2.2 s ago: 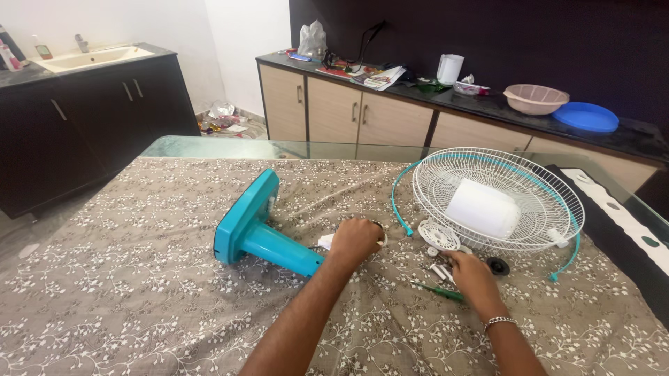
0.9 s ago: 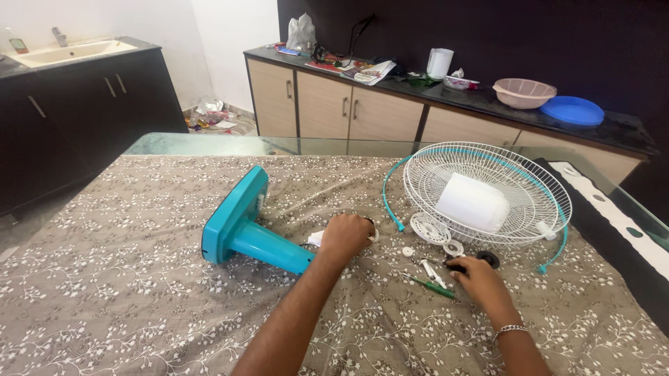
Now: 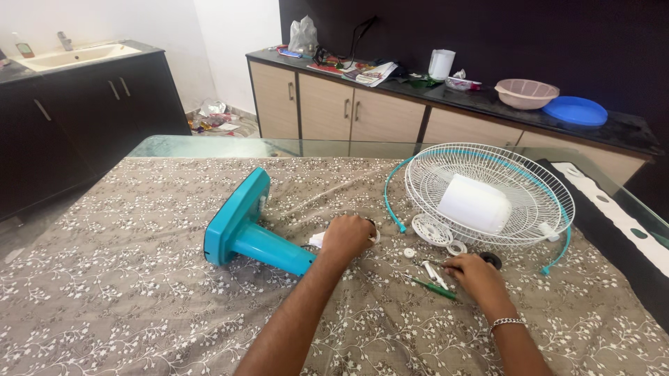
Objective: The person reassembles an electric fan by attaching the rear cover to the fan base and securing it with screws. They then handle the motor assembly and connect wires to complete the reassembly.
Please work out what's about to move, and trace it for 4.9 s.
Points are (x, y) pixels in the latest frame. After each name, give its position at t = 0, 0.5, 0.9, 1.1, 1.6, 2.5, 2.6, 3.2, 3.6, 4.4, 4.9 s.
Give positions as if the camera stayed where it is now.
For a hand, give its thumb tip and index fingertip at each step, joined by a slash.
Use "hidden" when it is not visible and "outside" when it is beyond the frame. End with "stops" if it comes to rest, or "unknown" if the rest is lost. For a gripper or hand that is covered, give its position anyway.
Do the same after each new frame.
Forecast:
small metal screw: hidden (432, 252) (382, 238) (377, 239) (375, 238) (371, 241) (371, 241) (371, 239) (371, 238) hidden hidden
right hand: (450, 272)/(445, 267) (434, 252)/(432, 250) (389, 241)/(384, 238) (380, 242)/(378, 238) (379, 241)/(375, 237) (377, 243)/(374, 238) (379, 244)/(376, 239) (377, 242)/(372, 239) (373, 242)/(373, 234) (382, 244)/(383, 238) (430, 297)/(437, 292)

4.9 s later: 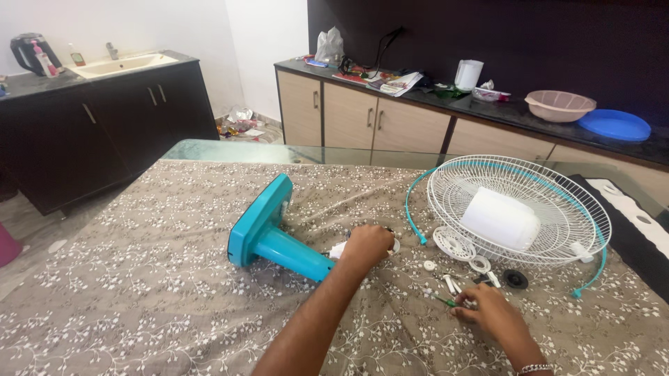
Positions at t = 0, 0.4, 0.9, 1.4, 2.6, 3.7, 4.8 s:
green-handled screwdriver: (453, 304) (436, 241) (416, 254) (416, 254) (412, 255) (407, 255) (406, 255)
right hand: (454, 314)/(461, 309) (429, 249)/(425, 249) (413, 259)/(414, 248) (412, 260)/(413, 247) (408, 259)/(409, 246) (399, 259)/(398, 251) (399, 261)/(396, 251)

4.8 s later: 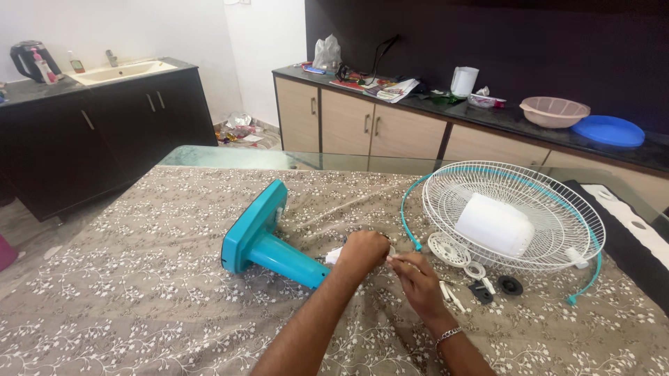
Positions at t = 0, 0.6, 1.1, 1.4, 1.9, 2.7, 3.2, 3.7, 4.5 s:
green-handled screwdriver: (398, 262) (397, 262) (397, 262) (396, 262) (396, 263) (396, 261) (397, 263) (432, 260) hidden
left hand: (380, 253)/(377, 253) (380, 253)/(376, 252) (380, 254)/(378, 253) (380, 255)/(378, 253) (379, 254)/(377, 253) (379, 253)/(378, 252) (380, 255)/(376, 252) (381, 262)/(380, 251) (369, 261)/(379, 255)
right hand: (393, 268)/(390, 258) (397, 270)/(390, 258) (392, 271)/(391, 259) (390, 270)/(386, 259) (388, 271)/(387, 263) (392, 271)/(383, 259) (389, 268)/(392, 258) (423, 261)/(423, 249) (385, 258)/(400, 238)

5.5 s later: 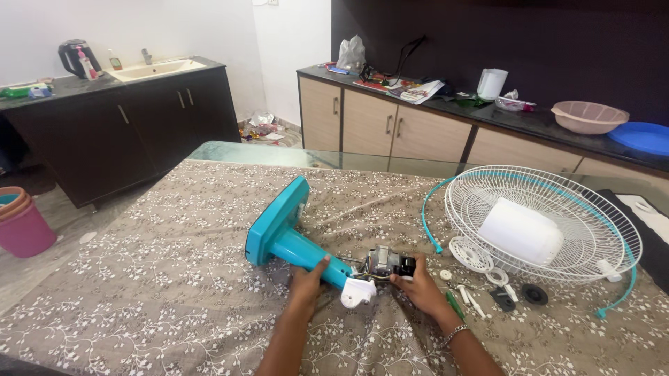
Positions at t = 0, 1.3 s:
metal fan motor assembly: (389, 263) (398, 252)
left hand: (328, 259)/(306, 255) (355, 260)/(350, 244)
right hand: (391, 276)/(408, 261) (406, 265)/(412, 262)

